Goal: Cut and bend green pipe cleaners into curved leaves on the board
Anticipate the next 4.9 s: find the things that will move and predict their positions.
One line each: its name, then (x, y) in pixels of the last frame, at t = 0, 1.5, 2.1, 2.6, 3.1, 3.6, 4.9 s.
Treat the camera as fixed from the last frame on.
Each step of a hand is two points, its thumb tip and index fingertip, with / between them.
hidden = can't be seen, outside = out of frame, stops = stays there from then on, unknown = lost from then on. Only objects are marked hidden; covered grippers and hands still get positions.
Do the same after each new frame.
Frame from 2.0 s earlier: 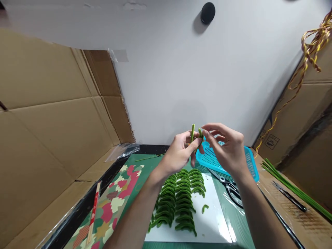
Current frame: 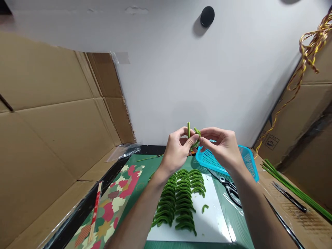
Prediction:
green pipe cleaner leaf: (193, 136) (197, 143) (194, 139) (194, 139) (191, 136) (190, 139) (192, 136)
left hand: (203, 136)/(196, 139) (202, 146)/(200, 148) (201, 143)/(198, 145) (201, 142)/(197, 145) (200, 137)/(198, 141) (196, 140)/(192, 145) (199, 134)/(198, 139)
right hand: (197, 140)/(197, 137) (204, 144)/(198, 141) (199, 141)/(194, 142) (201, 140)/(192, 137) (200, 137)/(194, 135) (198, 140)/(193, 142) (201, 137)/(195, 131)

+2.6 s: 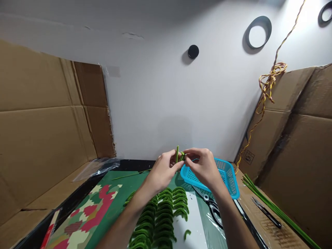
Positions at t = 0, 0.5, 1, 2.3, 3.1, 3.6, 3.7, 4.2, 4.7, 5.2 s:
green pipe cleaner leaf: (179, 156) (177, 153) (176, 157) (177, 154) (179, 158) (179, 157) (183, 161) (184, 161) (184, 157) (183, 155)
left hand: (186, 160)/(183, 163) (185, 154)/(183, 158) (182, 158)/(177, 163) (184, 152)/(183, 157) (188, 159)/(186, 163) (188, 159)/(187, 164) (183, 151)/(185, 157) (186, 154)/(186, 158) (193, 160)/(188, 160) (190, 156)/(189, 163)
right hand: (187, 158)/(178, 154) (185, 155)/(179, 153) (184, 157)/(179, 159) (186, 155)/(180, 149) (187, 157)/(183, 155) (188, 155)/(183, 158) (189, 153)/(185, 155) (190, 153)/(187, 148) (189, 153)/(185, 148) (189, 153)/(183, 149)

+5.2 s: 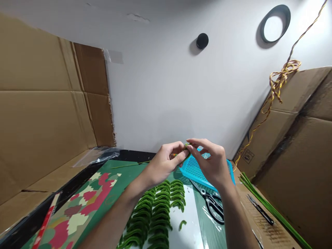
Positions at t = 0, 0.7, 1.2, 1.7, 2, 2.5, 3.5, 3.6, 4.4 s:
green pipe cleaner leaf: (185, 148) (180, 147) (178, 146) (184, 152) (180, 150) (182, 149) (181, 153) (181, 154) (182, 148)
left hand: (193, 150)/(190, 157) (189, 147)/(187, 153) (189, 148)/(184, 157) (189, 152)/(187, 164) (189, 150)/(186, 162) (192, 155)/(189, 160) (196, 157)/(189, 161) (195, 157)/(189, 161) (193, 149)/(189, 153)
right hand: (191, 147)/(186, 142) (193, 147)/(186, 146) (193, 149)/(188, 148) (191, 154)/(187, 157) (191, 151)/(188, 156) (195, 149)/(190, 154) (191, 153)/(190, 156) (190, 153)/(188, 156) (197, 149)/(193, 150)

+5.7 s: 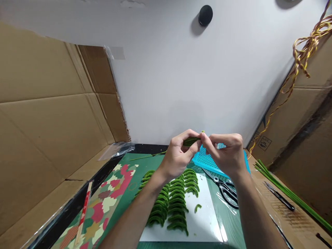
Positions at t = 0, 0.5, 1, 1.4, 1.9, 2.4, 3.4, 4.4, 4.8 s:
green pipe cleaner leaf: (191, 140) (190, 140) (187, 141) (189, 142) (189, 141) (184, 141) (185, 142) stops
left hand: (204, 141)/(204, 143) (202, 140)/(202, 142) (201, 141)/(198, 143) (201, 142)/(197, 144) (201, 141)/(199, 144) (197, 142)/(195, 145) (197, 142)/(194, 146) stops
right hand: (201, 135)/(207, 155) (198, 135)/(205, 154) (201, 144)/(194, 134) (204, 144)/(196, 133) (201, 146)/(194, 134) (199, 148)/(193, 137) (197, 149)/(195, 138) (203, 144)/(195, 137) (203, 145)/(194, 142)

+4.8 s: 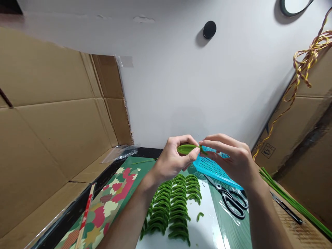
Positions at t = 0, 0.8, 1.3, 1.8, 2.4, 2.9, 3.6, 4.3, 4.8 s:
green pipe cleaner leaf: (189, 149) (185, 150) (189, 150) (193, 149) (197, 147) (191, 148) (198, 145) (188, 150) (192, 146)
left hand: (203, 149)/(198, 153) (203, 153)/(197, 156) (203, 149)/(202, 153) (205, 156)/(208, 162) (203, 139)/(203, 153) (209, 146)/(204, 151) (200, 139)/(201, 146) (202, 147)/(198, 156) (199, 146)/(202, 146)
right hand: (208, 150)/(199, 146) (203, 152)/(196, 155) (202, 144)/(210, 160) (206, 148)/(219, 158) (205, 143)/(208, 153) (204, 144)/(207, 154) (206, 139)/(207, 149) (199, 146)/(205, 161) (200, 137)/(206, 153)

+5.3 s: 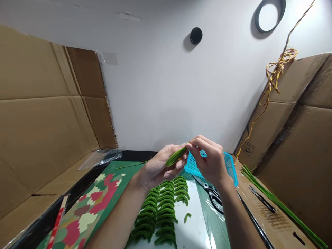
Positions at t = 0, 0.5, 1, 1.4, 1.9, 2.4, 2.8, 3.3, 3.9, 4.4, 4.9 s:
green pipe cleaner leaf: (176, 156) (177, 164) (182, 156) (182, 159) (187, 150) (182, 159) (181, 155) (180, 151) (182, 166) (184, 151) (189, 144)
left hand: (185, 144)/(184, 159) (188, 150)/(189, 157) (192, 155)/(188, 160) (190, 153)/(193, 153) (189, 144)/(190, 160) (190, 148)/(189, 159) (190, 154)/(191, 159) (183, 141)/(185, 156) (193, 153)/(191, 161) (194, 150)/(193, 152) (195, 150)/(195, 155)
right hand: (189, 145)/(188, 155) (189, 148)/(190, 156) (191, 149)/(201, 163) (193, 143)/(204, 159) (195, 145)/(198, 157) (191, 149)/(194, 160) (189, 144)/(196, 157) (194, 147)/(192, 154) (195, 154)/(196, 163) (198, 145)/(197, 152) (190, 141)/(187, 140)

